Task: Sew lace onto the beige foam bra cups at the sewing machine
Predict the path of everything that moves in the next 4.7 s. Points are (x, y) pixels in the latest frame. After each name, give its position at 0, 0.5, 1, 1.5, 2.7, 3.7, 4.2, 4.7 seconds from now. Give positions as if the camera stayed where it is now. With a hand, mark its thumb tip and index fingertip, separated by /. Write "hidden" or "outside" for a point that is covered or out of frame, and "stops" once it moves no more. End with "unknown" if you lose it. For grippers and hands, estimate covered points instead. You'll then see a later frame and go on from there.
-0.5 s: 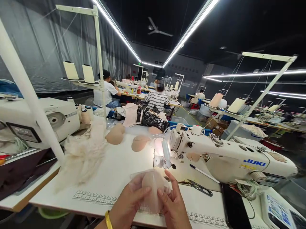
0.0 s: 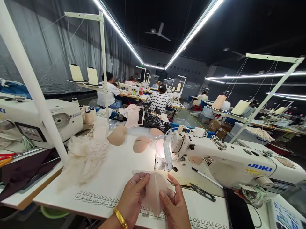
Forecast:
beige foam bra cup with lace: (154, 191) (157, 191) (157, 190) (163, 181) (166, 181) (165, 176) (166, 169) (164, 167)
left hand: (152, 173)/(151, 175) (156, 168)/(154, 173) (163, 173)/(161, 177) (166, 189)/(168, 183) unknown
right hand: (162, 189)/(169, 175) (164, 189)/(168, 175) (165, 189)/(170, 174) (168, 185)/(169, 174) (176, 171)/(169, 172) (179, 173)/(171, 174) (182, 166)/(174, 162) (175, 170)/(170, 164)

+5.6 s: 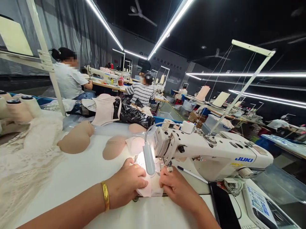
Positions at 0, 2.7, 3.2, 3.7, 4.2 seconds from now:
beige foam bra cup with lace: (150, 182) (149, 177) (146, 176) (147, 167) (134, 148)
left hand: (136, 190)/(139, 191) (134, 178)/(137, 180) (142, 195)/(137, 195) (142, 176)/(139, 182) (124, 159)/(132, 154)
right hand: (167, 182)/(162, 188) (161, 174)/(157, 171) (155, 189)/(152, 196) (156, 179)/(151, 181) (156, 178)/(153, 179)

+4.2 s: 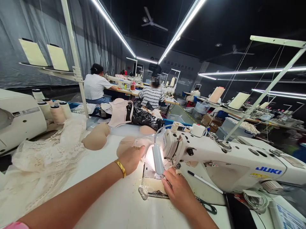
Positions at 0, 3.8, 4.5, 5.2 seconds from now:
cream lace piece: hidden outside (132, 215) (135, 179)
cream lace piece: hidden outside (71, 218) (71, 218)
black thread snips: (207, 205) hidden (181, 200) (206, 199)
left hand: (135, 157)/(142, 153) outside/(132, 203) (98, 173)/(102, 160) (133, 185)/(136, 188)
right hand: (165, 178)/(162, 179) (197, 196)/(194, 201) (182, 205)/(181, 208) (157, 214)/(152, 208)

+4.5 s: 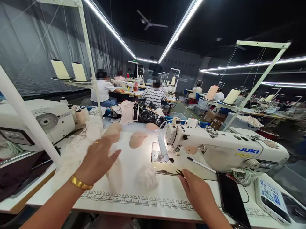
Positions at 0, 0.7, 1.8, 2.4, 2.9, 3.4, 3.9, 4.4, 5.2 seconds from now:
beige foam bra cup: (137, 140) (137, 140) (137, 140) (137, 139) (138, 140) (143, 175) (151, 156) (159, 161) (162, 159)
cream lace piece: (147, 177) (148, 153) (138, 186) (138, 172) (139, 175) (143, 185) (148, 160) (157, 166) (156, 165)
black thread snips: (181, 173) (200, 174) stops
left hand: (124, 151)/(123, 145) (147, 159)/(148, 162) (146, 165)/(140, 171) (135, 133)/(139, 135) (136, 133)/(132, 139) (143, 165)/(141, 166) (141, 159)/(142, 161) (152, 164)/(150, 168) (158, 164)/(158, 165)
right hand: (181, 176)/(181, 179) (164, 180)/(160, 177) (153, 176)/(155, 180) (149, 170)/(150, 170) (152, 163)/(151, 167) (151, 167)/(151, 168) (161, 164)/(155, 165) (168, 165)/(160, 167) (171, 167)/(163, 168)

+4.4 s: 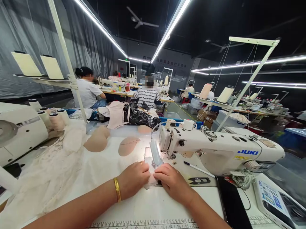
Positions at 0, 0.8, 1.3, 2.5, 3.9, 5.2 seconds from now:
beige foam bra cup: (152, 174) (155, 172) (155, 170) (155, 168) outside hidden
cream lace piece: (150, 178) (149, 177) (153, 177) (153, 175) (132, 203) (151, 206)
left hand: (144, 176)/(143, 181) (151, 174)/(151, 176) (152, 172)/(151, 175) unknown

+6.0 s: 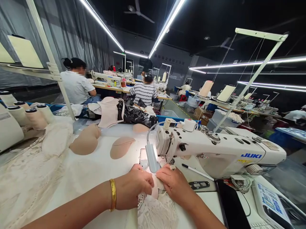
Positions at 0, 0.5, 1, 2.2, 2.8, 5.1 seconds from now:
beige foam bra cup: (154, 188) (155, 187) (152, 180) (152, 175) (152, 176) (154, 173)
cream lace piece: (156, 210) (157, 207) (155, 197) (153, 187) (154, 180) (155, 178)
left hand: (134, 199)/(140, 202) (137, 197)/(143, 201) (140, 186)/(144, 191) (135, 179)/(143, 180) (141, 202)/(144, 186) unknown
right hand: (163, 176)/(155, 180) (164, 176)/(156, 180) (166, 175)/(157, 179) (169, 170)/(163, 169) (169, 172)/(163, 176) (166, 167)/(163, 169)

